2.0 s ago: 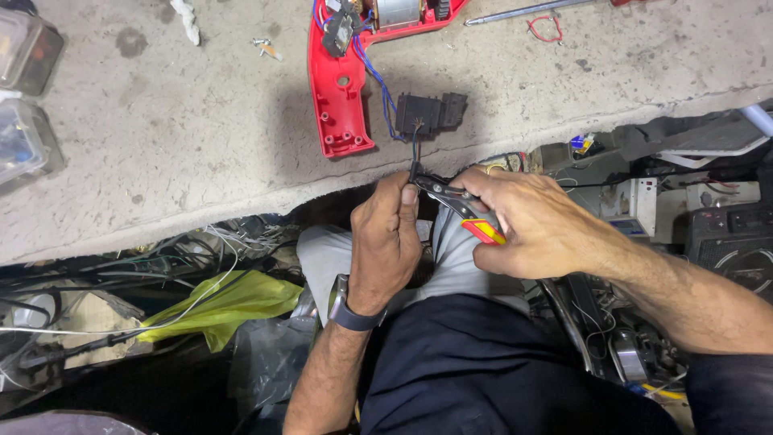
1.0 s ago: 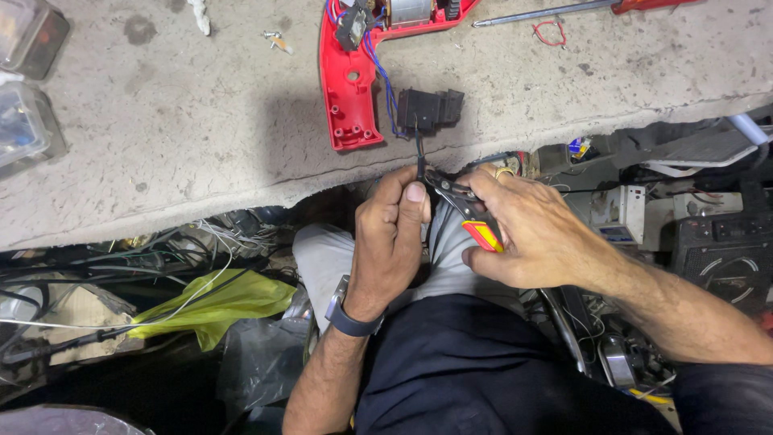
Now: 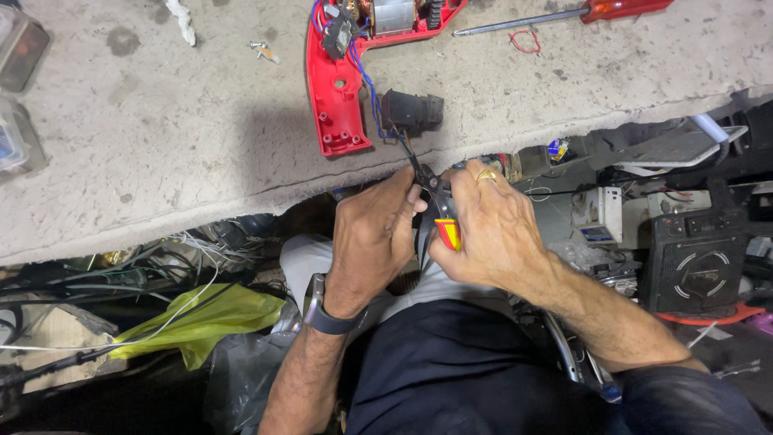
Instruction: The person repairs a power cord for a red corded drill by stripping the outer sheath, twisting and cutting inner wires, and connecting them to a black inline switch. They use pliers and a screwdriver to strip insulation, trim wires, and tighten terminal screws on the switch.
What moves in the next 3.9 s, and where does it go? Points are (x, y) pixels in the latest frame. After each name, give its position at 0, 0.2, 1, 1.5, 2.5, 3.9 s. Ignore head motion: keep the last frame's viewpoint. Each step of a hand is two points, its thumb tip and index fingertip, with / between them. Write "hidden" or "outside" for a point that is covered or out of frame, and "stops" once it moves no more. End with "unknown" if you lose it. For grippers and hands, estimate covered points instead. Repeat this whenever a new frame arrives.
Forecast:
right hand: (443, 233)/(455, 186) (437, 223)/(446, 176) (432, 228)/(448, 168) (452, 224)/(452, 172) (451, 234)/(470, 189) (445, 227)/(462, 182)

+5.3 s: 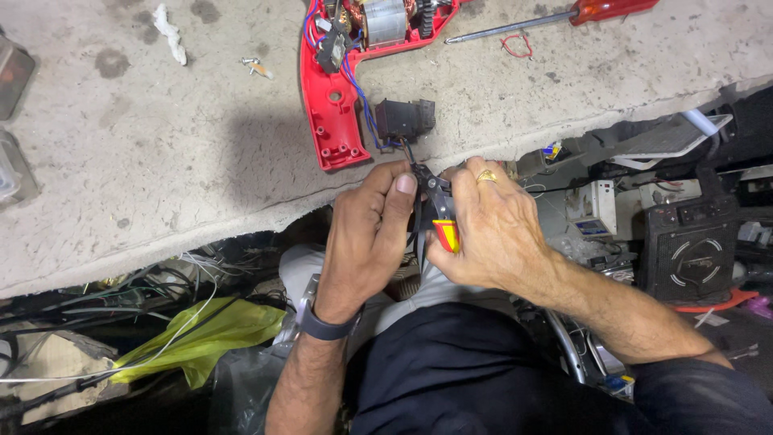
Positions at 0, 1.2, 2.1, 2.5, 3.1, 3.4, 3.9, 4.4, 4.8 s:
red and yellow wire stripper pliers: (442, 210) (447, 209) (438, 208) (443, 212) (438, 208) (439, 210) (440, 211) (511, 176) (590, 55)
right hand: (436, 231)/(454, 185) (439, 236)/(457, 182) (433, 234)/(451, 179) (441, 235)/(454, 184) (435, 234)/(456, 192) (430, 231)/(456, 187) (441, 233)/(457, 193) (490, 197)/(523, 126) (472, 101)/(501, 67)

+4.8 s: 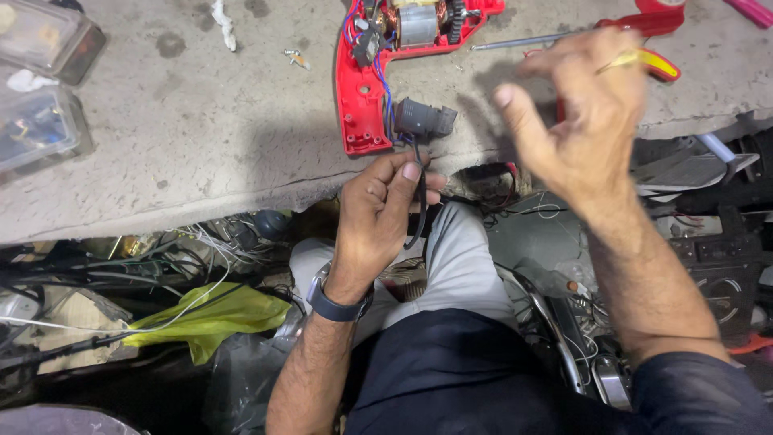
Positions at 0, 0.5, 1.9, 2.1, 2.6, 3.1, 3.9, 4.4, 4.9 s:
black power cord: (422, 181) (437, 185) (422, 162) (422, 163) (444, 165) (455, 161) (455, 160) (453, 160) (460, 160)
left hand: (412, 167)/(427, 161) (416, 150)/(434, 160) (430, 175)/(422, 169) (427, 180)/(421, 168) (431, 194)/(435, 163) (451, 171)/(445, 163) (429, 183)/(441, 157) (444, 170)/(442, 157) (452, 164)/(448, 157)
right hand: (488, 103)/(518, 73) (429, 149)/(438, 148) (462, 141)/(453, 122) (461, 145)/(454, 126) (454, 178)/(453, 157) (468, 159)/(470, 145) (487, 148)/(467, 149) (486, 148)/(472, 135) (471, 149)/(476, 141)

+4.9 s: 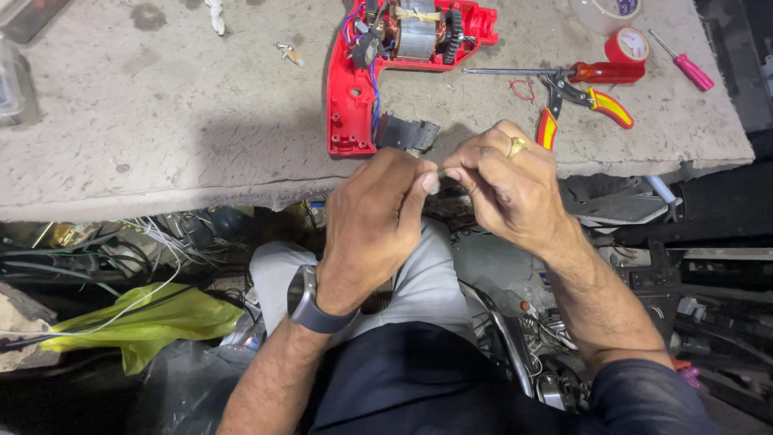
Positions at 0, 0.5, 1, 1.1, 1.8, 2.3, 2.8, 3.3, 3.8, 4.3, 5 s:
black power cord: (438, 176) (424, 163) (401, 186) (401, 190) (405, 191) (404, 185) (407, 180) (417, 179) (436, 166) stops
left hand: (432, 180)/(428, 173) (417, 160)/(411, 159) (391, 161)/(390, 161) (389, 162)/(390, 162) (394, 161)/(389, 161) (386, 161)/(385, 157) (382, 167)/(379, 157) (433, 192)/(410, 165) (419, 186)/(428, 159) (422, 191)/(432, 163) (430, 186)/(428, 169)
right hand: (449, 168)/(456, 161) (429, 161)/(431, 149) (404, 167)/(409, 153) (403, 167)/(409, 156) (407, 163)/(415, 142) (404, 165)/(408, 155) (413, 158)/(419, 155) (430, 161)/(424, 131) (464, 161)/(457, 133) (476, 179)/(468, 158) (469, 177)/(472, 167)

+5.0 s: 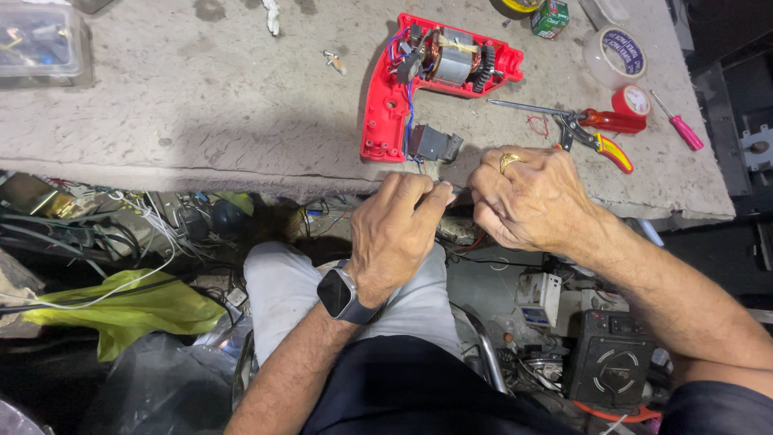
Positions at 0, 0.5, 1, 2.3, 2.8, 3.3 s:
black trigger switch: (434, 144) (434, 144) (434, 144) (456, 126) (443, 137) (440, 138)
black power cord: (457, 188) (455, 195) (457, 194) (436, 143) (445, 155) (445, 157)
left hand: (445, 203)/(446, 187) (440, 205)/(446, 190) (444, 206)/(449, 190) (432, 153)/(429, 144) (444, 157)/(437, 149) (447, 165)/(432, 158)
right hand: (481, 200)/(486, 191) (480, 199)/(486, 194) (475, 199)/(482, 192) (456, 135)/(453, 111) (451, 140)/(450, 120) (455, 142)/(451, 120)

